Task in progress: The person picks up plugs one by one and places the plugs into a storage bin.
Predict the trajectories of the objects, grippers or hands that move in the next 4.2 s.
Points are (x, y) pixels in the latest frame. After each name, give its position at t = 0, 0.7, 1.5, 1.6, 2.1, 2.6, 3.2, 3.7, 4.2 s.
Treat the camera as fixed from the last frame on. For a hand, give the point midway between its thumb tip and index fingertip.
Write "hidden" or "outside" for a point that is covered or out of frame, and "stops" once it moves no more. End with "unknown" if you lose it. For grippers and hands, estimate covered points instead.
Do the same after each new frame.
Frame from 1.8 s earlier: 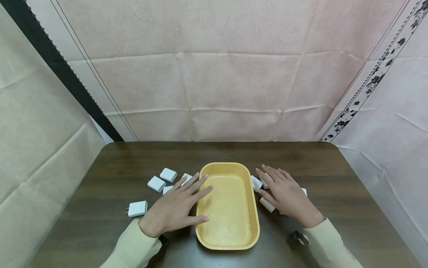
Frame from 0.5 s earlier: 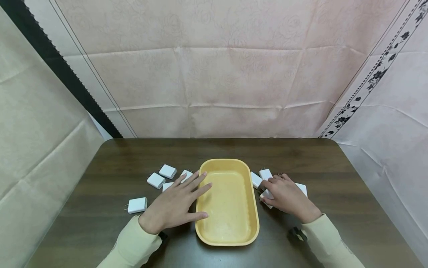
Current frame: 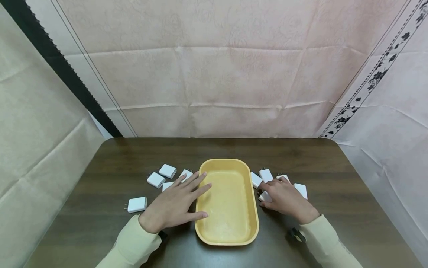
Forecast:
white plug adapter: (266, 198) (266, 198) (264, 190) (264, 190) (259, 192) (253, 201) (246, 207) (239, 216) (237, 220)
right hand: (260, 197) (260, 196) (257, 188) (257, 187) (252, 191) (246, 199) (241, 205) (233, 214) (232, 218)

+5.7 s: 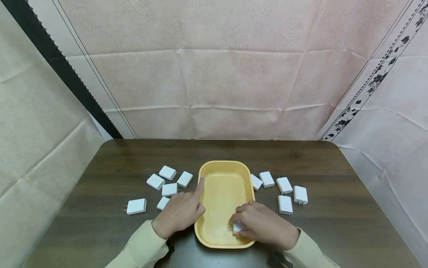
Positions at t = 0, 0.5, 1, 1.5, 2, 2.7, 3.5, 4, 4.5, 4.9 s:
right hand: (233, 231) (235, 232) (235, 233) (235, 232) (231, 216) (247, 189) (257, 179) (263, 179) (265, 183) (261, 181)

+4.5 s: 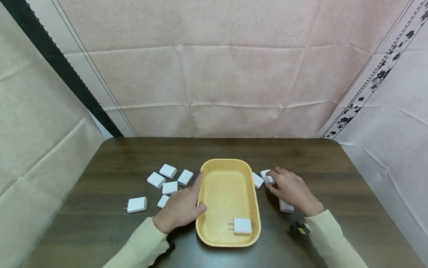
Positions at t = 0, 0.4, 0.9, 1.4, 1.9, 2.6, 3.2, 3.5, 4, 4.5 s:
white plug adapter: (267, 177) (267, 178) (269, 181) (269, 181) (270, 180) (270, 176) (261, 181) (258, 185) (253, 191) (250, 195)
right hand: (266, 181) (262, 179) (262, 183) (264, 182) (266, 180) (265, 175) (254, 182) (250, 186) (247, 192) (244, 195)

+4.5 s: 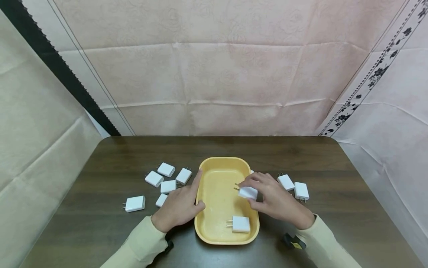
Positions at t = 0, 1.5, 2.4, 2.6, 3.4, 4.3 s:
white plug adapter: (248, 194) (239, 206) (238, 210) (238, 211) stops
right hand: (242, 194) (233, 207) (233, 212) (233, 212) stops

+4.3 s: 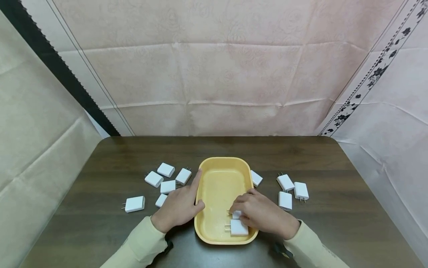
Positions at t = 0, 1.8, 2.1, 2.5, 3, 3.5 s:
right hand: (234, 215) (245, 183) (248, 179) (249, 177) (250, 176) (250, 181)

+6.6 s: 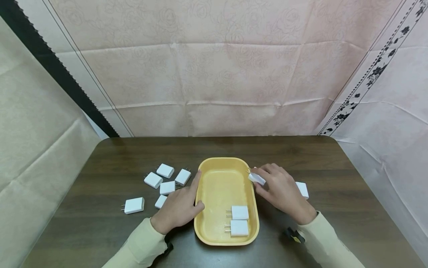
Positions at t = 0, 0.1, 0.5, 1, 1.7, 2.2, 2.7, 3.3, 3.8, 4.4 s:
white plug adapter: (257, 179) (256, 179) (249, 185) (244, 190) (239, 194) (237, 197) (237, 199) stops
right hand: (252, 178) (251, 179) (244, 185) (240, 190) (235, 196) (232, 198) stops

